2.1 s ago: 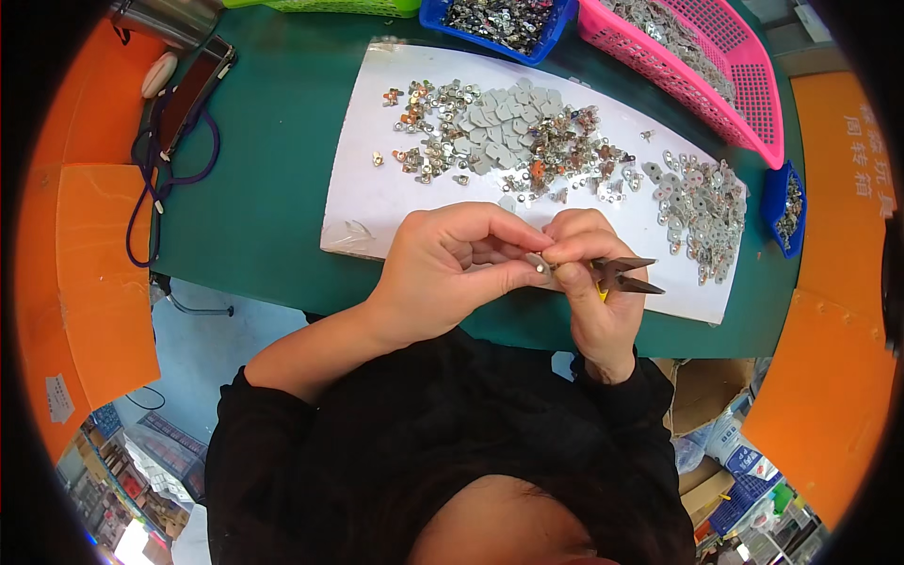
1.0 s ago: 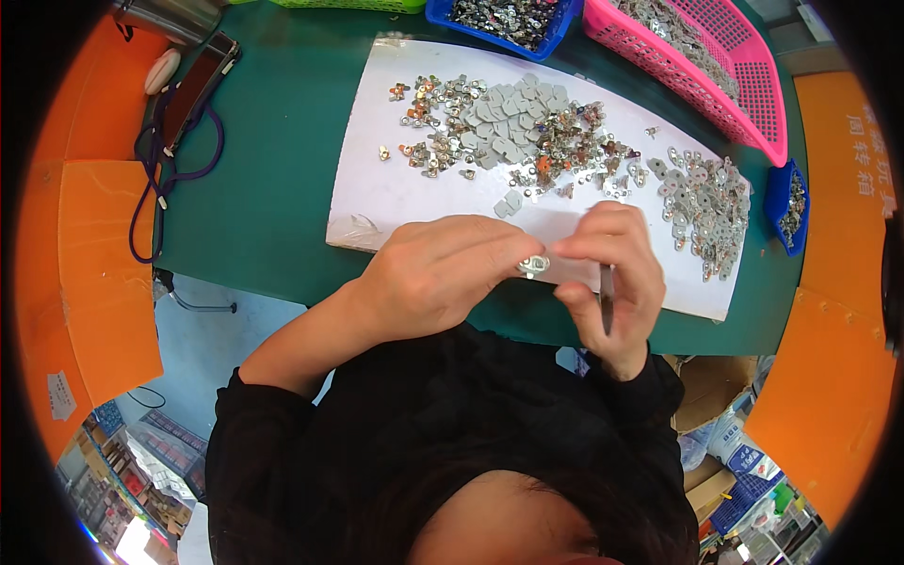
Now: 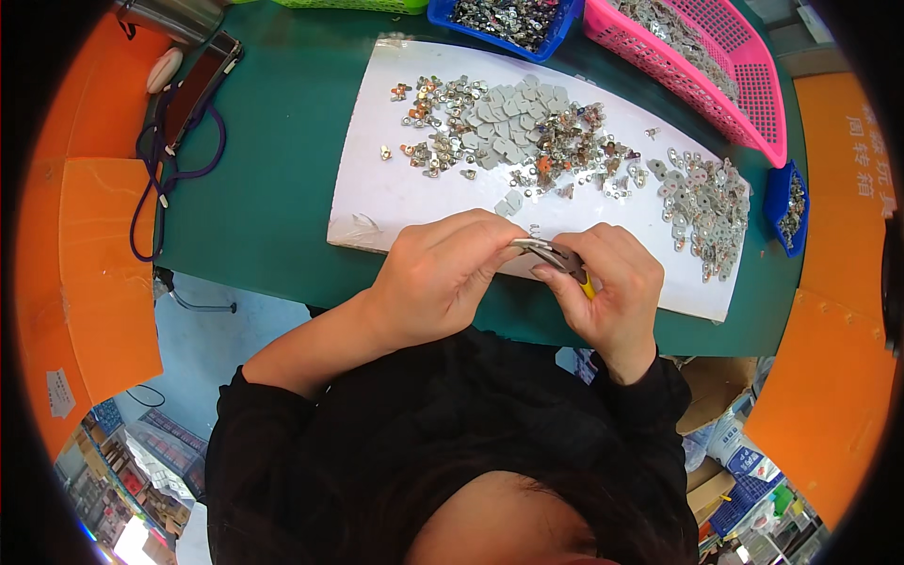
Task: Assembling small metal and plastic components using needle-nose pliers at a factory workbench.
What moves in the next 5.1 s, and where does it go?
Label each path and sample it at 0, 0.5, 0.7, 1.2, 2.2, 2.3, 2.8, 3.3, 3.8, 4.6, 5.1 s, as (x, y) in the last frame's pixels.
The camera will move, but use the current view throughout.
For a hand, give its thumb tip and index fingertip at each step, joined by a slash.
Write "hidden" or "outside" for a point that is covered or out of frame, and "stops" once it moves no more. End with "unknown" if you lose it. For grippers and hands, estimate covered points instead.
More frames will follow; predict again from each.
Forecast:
needle-nose pliers with yellow handles: (568, 263) (572, 272) (559, 299) (562, 297) (574, 283) (573, 284) (572, 289) (535, 341) (509, 229) (528, 248) (533, 205)
gray plate with metal clip attached: (524, 243) (512, 242) (518, 260) (516, 275) (513, 289) (512, 291) (510, 301) (432, 260) (351, 217) (466, 287) (469, 244)
left hand: (507, 250)/(519, 232) (494, 232)/(490, 238) (496, 248)/(488, 255) (496, 265)/(489, 273) (497, 279)/(487, 283) (493, 282)/(486, 286) (495, 295)/(489, 297) (492, 361)/(456, 346) (349, 213)/(361, 237) (456, 287)/(460, 275) (457, 254)/(462, 238)
right hand: (540, 264)/(559, 247) (540, 289)/(567, 284) (558, 305)/(562, 333) (561, 286)/(567, 354) (564, 304)/(610, 287) (562, 308)/(612, 288) (558, 312)/(611, 292) (533, 364)/(581, 339) (518, 238)/(505, 207) (485, 277)/(500, 272) (487, 247)/(497, 242)

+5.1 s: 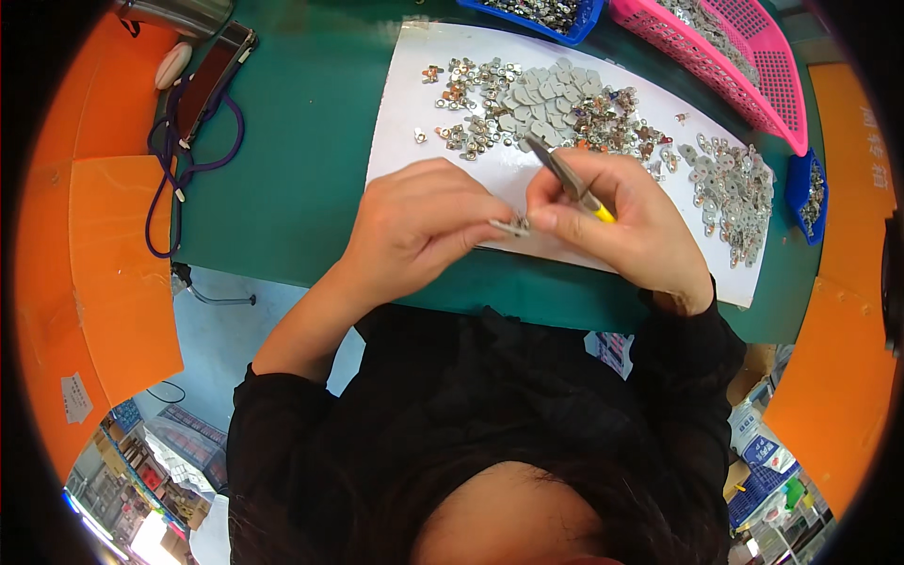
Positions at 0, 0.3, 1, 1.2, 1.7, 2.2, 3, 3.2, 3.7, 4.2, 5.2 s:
needle-nose pliers with yellow handles: (576, 188) (583, 151) (587, 220) (587, 213) (589, 219) (583, 235) (588, 230) (589, 229) (579, 234) (613, 254) (614, 229)
gray plate with metal clip attached: (511, 227) (493, 159) (496, 193) (510, 219) (513, 223) (508, 245) (507, 231) (509, 229) (510, 231) (533, 238) (531, 190)
left hand: (498, 238)/(503, 222) (488, 169)/(492, 159) (486, 191)/(496, 173) (500, 220)/(504, 200) (511, 225)/(520, 189) (506, 235)/(517, 211) (505, 230)/(517, 206) (509, 230)/(519, 206) (508, 233)/(524, 206) (522, 231)/(519, 240) (506, 173)/(521, 231)
right hand: (532, 231)/(540, 226) (542, 166)/(540, 155) (602, 200)/(561, 149) (606, 190)/(578, 147) (611, 195)/(588, 156) (606, 214)/(584, 175) (603, 202)/(596, 169) (603, 203)/(594, 170) (600, 223)/(584, 194) (598, 276)/(615, 251) (565, 221)/(563, 196)

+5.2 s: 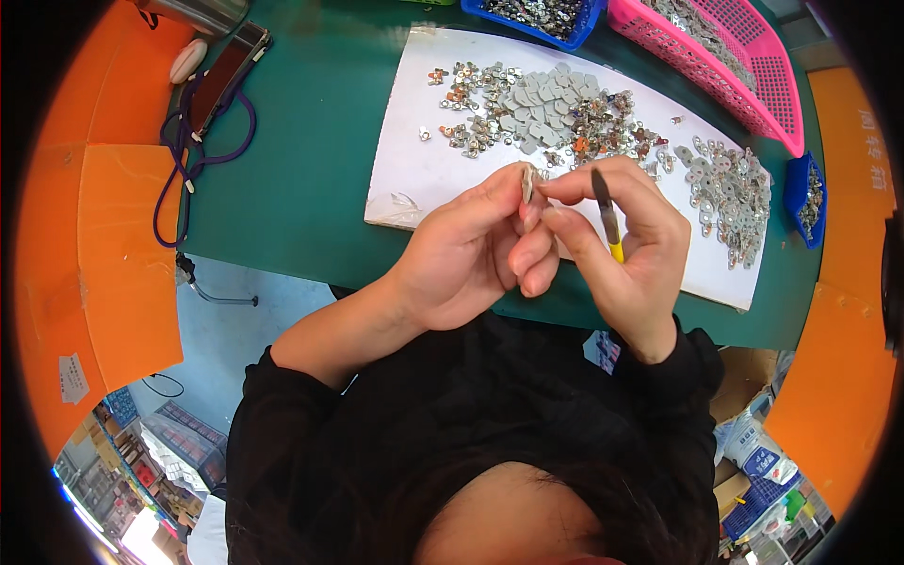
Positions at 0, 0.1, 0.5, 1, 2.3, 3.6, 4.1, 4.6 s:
needle-nose pliers with yellow handles: (609, 220) (607, 211) (594, 193) (578, 208) (590, 222) (601, 229) (616, 216) (590, 256)
gray plate with metal clip attached: (528, 182) (527, 176) (523, 173) (521, 175) (516, 185) (524, 212) (521, 196) (540, 198)
left hand: (505, 165)/(518, 220) (504, 159)/(518, 209) (490, 149)/(531, 204) (496, 157)/(524, 197) (485, 173)/(508, 199) (509, 204)/(522, 209) (509, 197)/(527, 199) (531, 204)/(551, 207)
right hand: (561, 212)/(559, 188) (555, 203)/(554, 180) (551, 188)/(548, 172) (546, 194)/(549, 173) (539, 202)/(543, 181) (585, 257)/(609, 223) (603, 240)/(622, 206) (572, 223)/(577, 206)

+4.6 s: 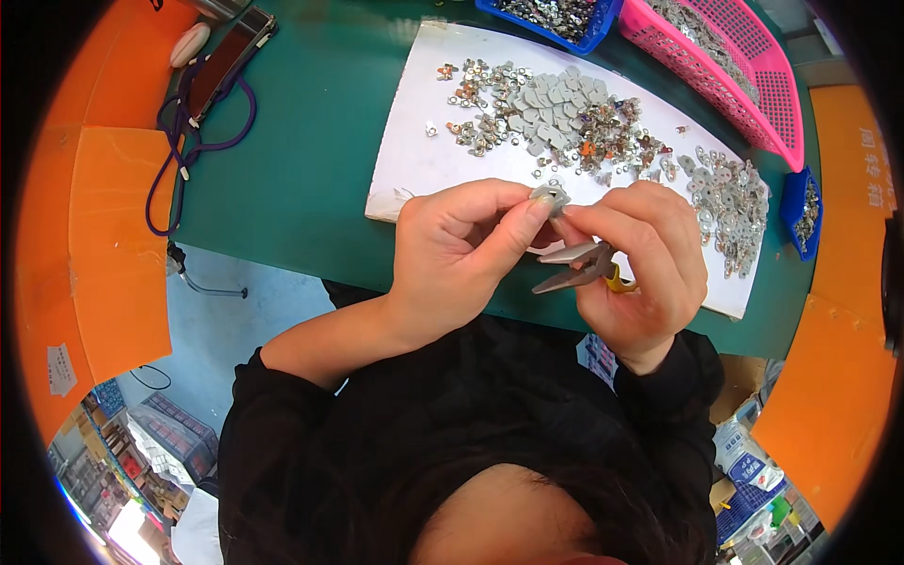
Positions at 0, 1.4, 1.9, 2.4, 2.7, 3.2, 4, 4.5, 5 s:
needle-nose pliers with yellow handles: (596, 261) (607, 260) (609, 262) (605, 243) (614, 221) (614, 224) (630, 244) (637, 263) (633, 251)
gray plate with metal clip attached: (549, 201) (548, 259) (554, 261) (543, 225) (542, 188) (547, 192) (568, 238) stops
left hand: (541, 207)/(559, 210) (532, 260)/(518, 252) (533, 265)/(524, 255) (530, 222)/(521, 225) (536, 181)/(540, 203) (537, 176)/(549, 212) (555, 240)/(542, 235) (554, 241)/(538, 245) (554, 240)/(533, 248)
right hand: (578, 227)/(587, 211) (595, 291)/(621, 254) (604, 285)/(635, 256) (603, 262)/(631, 242) (600, 228)/(614, 194) (650, 232)/(643, 187) (623, 267)/(652, 241) (621, 298)/(636, 261) (620, 288)/(637, 252)

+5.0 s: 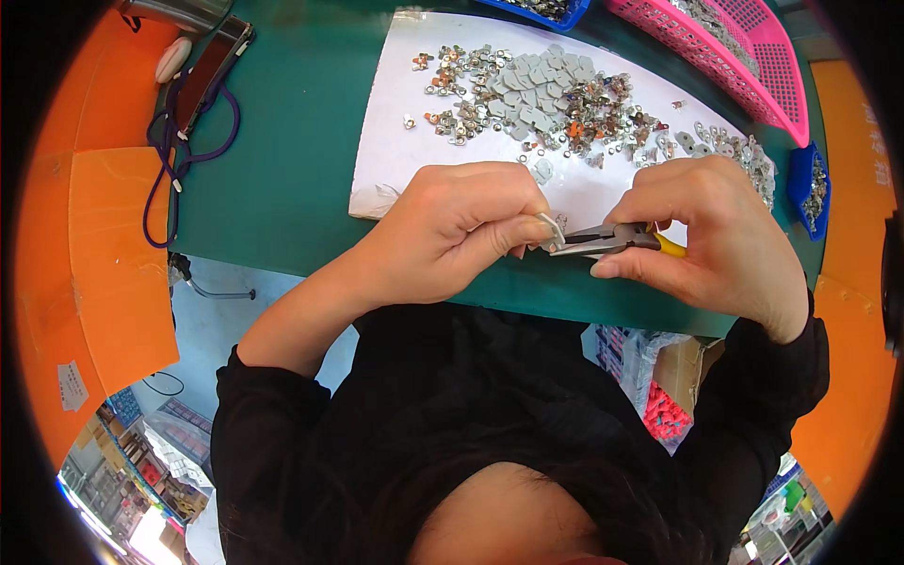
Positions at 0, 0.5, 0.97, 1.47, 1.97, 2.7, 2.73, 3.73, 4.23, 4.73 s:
needle-nose pliers with yellow handles: (629, 237) (626, 237) (615, 232) (596, 240) (611, 240) (727, 209) (733, 212) (695, 211) (573, 216) (538, 193)
gray plate with metal clip attached: (552, 232) (555, 235) (548, 214) (541, 223) (550, 226) (722, 193) (728, 193) hidden hidden hidden
flat gray plastic plate: (542, 169) (542, 169) (542, 169) (542, 169) (542, 169) (542, 169) (542, 169) (536, 195) (435, 153) (427, 154)
left hand: (540, 228)/(519, 238) (542, 232)/(526, 236) (529, 212)/(521, 226) (526, 228)/(516, 229) (541, 224)/(538, 232) (490, 143)/(502, 136) (486, 133)/(496, 126) (520, 195)/(523, 181) (427, 162)/(431, 134) (418, 162)/(415, 138)
right hand: (615, 277)/(632, 237) (616, 271)/(635, 237) (595, 257)/(627, 233) (587, 264)/(620, 243) (571, 249)/(582, 226) (726, 199)/(733, 186) (729, 199)/(737, 184) (659, 177)/(657, 165) (593, 223)/(578, 173) (552, 203)/(543, 164)

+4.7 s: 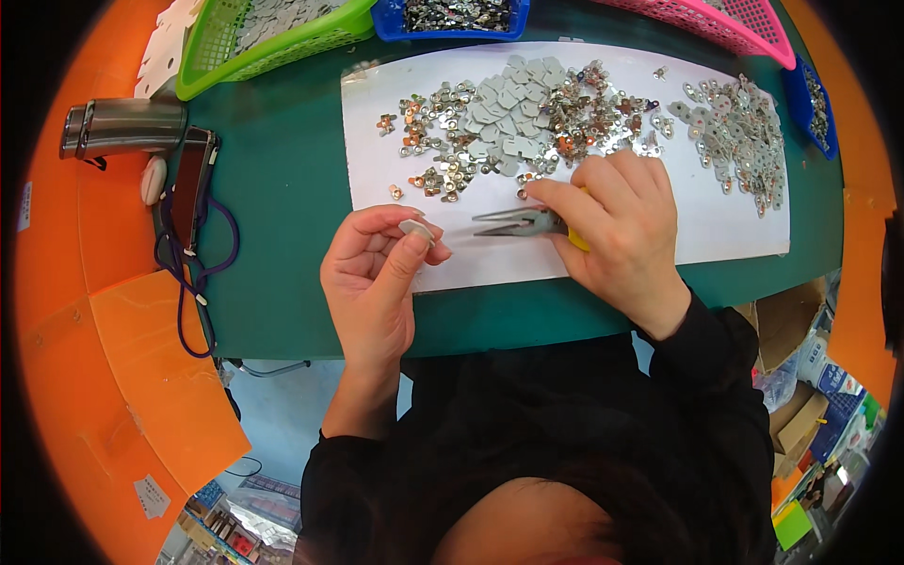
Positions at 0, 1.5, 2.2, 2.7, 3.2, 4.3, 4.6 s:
needle-nose pliers with yellow handles: (544, 222) (568, 194) (550, 216) (555, 199) (563, 195) (607, 220) (606, 231)
flat gray plastic plate: (418, 230) (502, 231) (510, 261) (492, 245) (492, 242) (521, 213) (520, 215)
small shiny metal clip: (521, 195) (528, 239) (529, 280) (510, 261) (505, 252) (539, 209) (538, 212)
left hand: (414, 237)/(403, 211) (472, 226)/(487, 208) (487, 255)/(498, 235) (465, 242)/(470, 219) (462, 237)/(476, 220) (496, 217)/(502, 197) (499, 215)/(502, 202)
right hand: (562, 224)/(539, 192) (533, 228)/(541, 230) (529, 269)/(518, 283) (507, 248)/(504, 254) (507, 236)/(505, 243) (544, 223)/(550, 213) (545, 230)/(547, 212)

